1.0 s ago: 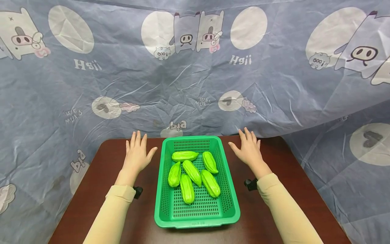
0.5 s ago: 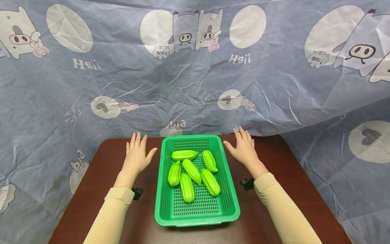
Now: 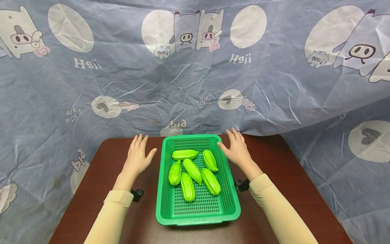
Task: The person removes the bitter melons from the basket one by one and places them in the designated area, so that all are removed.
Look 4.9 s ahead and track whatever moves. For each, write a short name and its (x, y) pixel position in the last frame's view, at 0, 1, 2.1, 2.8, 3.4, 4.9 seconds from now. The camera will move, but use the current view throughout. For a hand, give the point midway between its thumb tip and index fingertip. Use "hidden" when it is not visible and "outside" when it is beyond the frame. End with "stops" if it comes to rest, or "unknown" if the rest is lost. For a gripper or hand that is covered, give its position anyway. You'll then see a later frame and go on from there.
green bitter melon: (210, 161) (210, 161) (209, 160) (206, 159) (204, 152) (239, 161)
left hand: (155, 142) (160, 154) (166, 168) stops
right hand: (227, 136) (210, 145) (210, 157) (211, 159) (209, 152) (246, 159)

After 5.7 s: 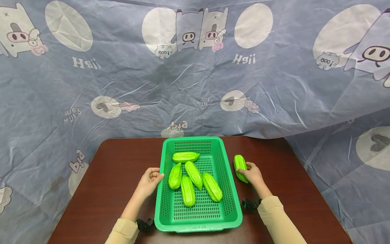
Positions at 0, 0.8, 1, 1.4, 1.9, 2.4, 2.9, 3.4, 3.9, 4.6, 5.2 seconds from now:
green bitter melon: (212, 187) (212, 187) (212, 187) (212, 187) (212, 188) (211, 187) (211, 188) (209, 182) (214, 164) (249, 160) (255, 171)
right hand: (247, 166) (235, 150) (218, 157) (209, 169) (211, 175) (212, 180) (212, 182) (210, 175) (218, 156) (255, 153) (261, 164)

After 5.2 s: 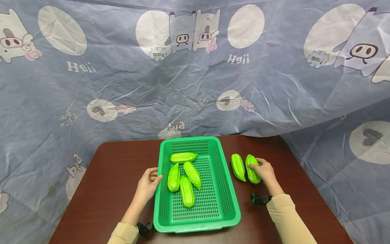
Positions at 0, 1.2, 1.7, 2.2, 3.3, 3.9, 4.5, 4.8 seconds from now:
green bitter melon: (193, 174) (193, 174) (193, 174) (193, 174) (193, 174) (192, 175) (194, 171) (197, 162)
right hand: (258, 162) (256, 163) (248, 147) (223, 144) (198, 167) (196, 171) (197, 168) (202, 158)

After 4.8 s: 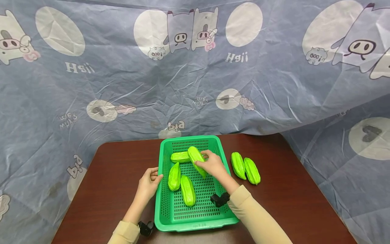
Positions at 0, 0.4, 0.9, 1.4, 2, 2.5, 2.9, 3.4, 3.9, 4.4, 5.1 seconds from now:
green bitter melon: (197, 161) (216, 149) (248, 149) (262, 162) (261, 168) stops
right hand: (202, 157) (223, 145) (255, 146) (269, 158) (268, 165) (267, 166) (264, 155) (225, 148) (193, 167) (189, 177) (190, 185)

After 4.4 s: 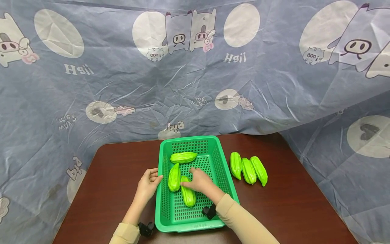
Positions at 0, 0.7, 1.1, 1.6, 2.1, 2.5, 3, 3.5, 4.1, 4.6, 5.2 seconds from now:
green bitter melon: (188, 192) (188, 192) (191, 192) (194, 182) (205, 169) (227, 161) (250, 170) (248, 194) (248, 200) stops
right hand: (189, 178) (190, 186) (194, 185) (197, 177) (209, 164) (232, 155) (255, 164) (252, 188) (251, 194) (251, 193) (238, 169)

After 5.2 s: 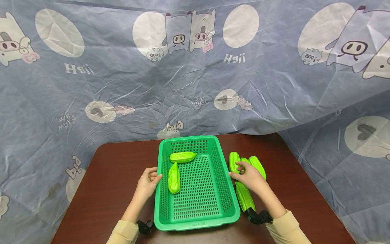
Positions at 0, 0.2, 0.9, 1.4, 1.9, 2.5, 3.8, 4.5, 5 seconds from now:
green bitter melon: (174, 179) (174, 179) (174, 179) (174, 179) (174, 179) (175, 178) (188, 158) (215, 151) (241, 159)
right hand: (236, 169) (223, 164) (187, 165) (180, 173) (177, 178) (178, 178) (192, 157) (221, 150) (247, 158)

